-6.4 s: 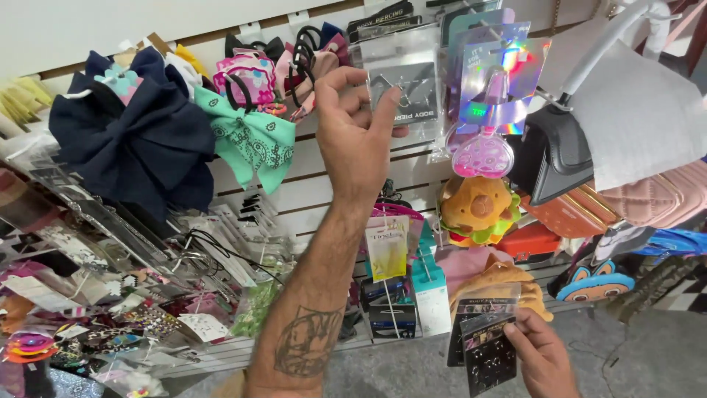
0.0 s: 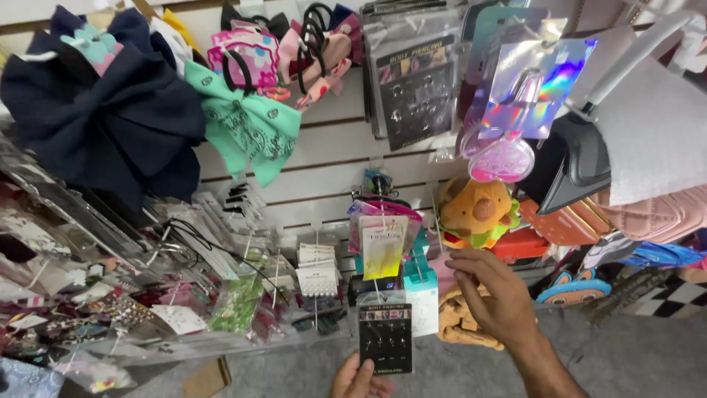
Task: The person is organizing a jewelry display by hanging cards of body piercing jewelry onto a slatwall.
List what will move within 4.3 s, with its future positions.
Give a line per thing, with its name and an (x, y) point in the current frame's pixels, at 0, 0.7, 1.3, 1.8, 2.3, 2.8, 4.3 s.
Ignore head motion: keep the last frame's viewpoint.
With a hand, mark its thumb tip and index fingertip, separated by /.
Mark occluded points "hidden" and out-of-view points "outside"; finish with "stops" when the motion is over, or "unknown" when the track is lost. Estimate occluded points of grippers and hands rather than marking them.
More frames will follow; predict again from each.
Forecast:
large black piercing jewelry card: hidden (388, 345) (380, 343) (392, 355) (387, 348) (365, 334) (379, 323)
right hand: (459, 273)/(449, 263) (464, 321)/(456, 313) (460, 359)/(452, 358) (470, 340)/(459, 336) (424, 274)/(417, 249) (411, 260)/(410, 252) (464, 310)/(471, 307)

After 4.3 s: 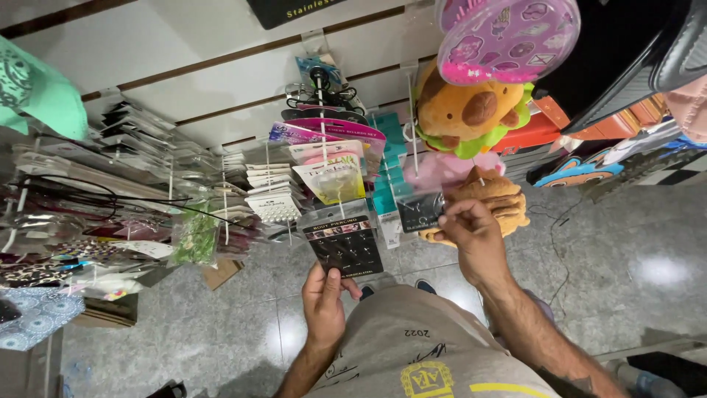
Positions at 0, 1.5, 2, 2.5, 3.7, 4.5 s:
small black piercing jewelry card: (420, 208) outside outside outside hidden hidden
large black piercing jewelry card: (344, 244) (339, 223) (329, 203) (309, 166) outside outside
left hand: (334, 273)/(344, 271) (328, 245)/(331, 225) unknown
right hand: (442, 221)/(450, 217) outside outside (380, 169)/(380, 168) (390, 26)/outside (365, 155)/(375, 67)

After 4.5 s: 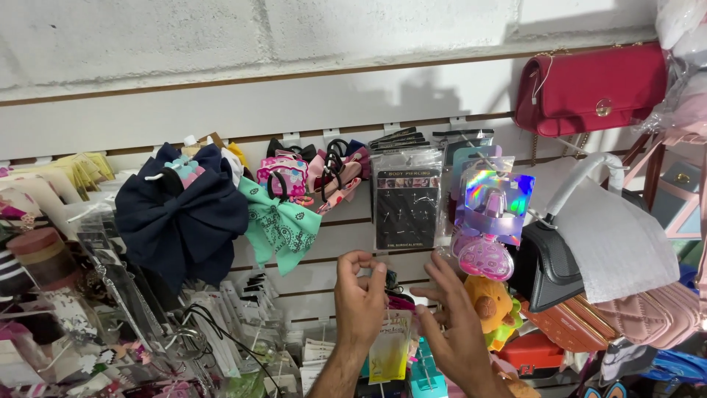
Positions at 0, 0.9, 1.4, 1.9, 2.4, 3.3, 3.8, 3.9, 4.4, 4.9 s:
left hand: (380, 266)/(372, 260) (386, 246)/(382, 244) outside/(400, 395) outside outside outside outside outside outside outside
right hand: (420, 307)/(427, 263) (424, 306)/(431, 262) (426, 395)/outside outside outside outside outside outside outside outside

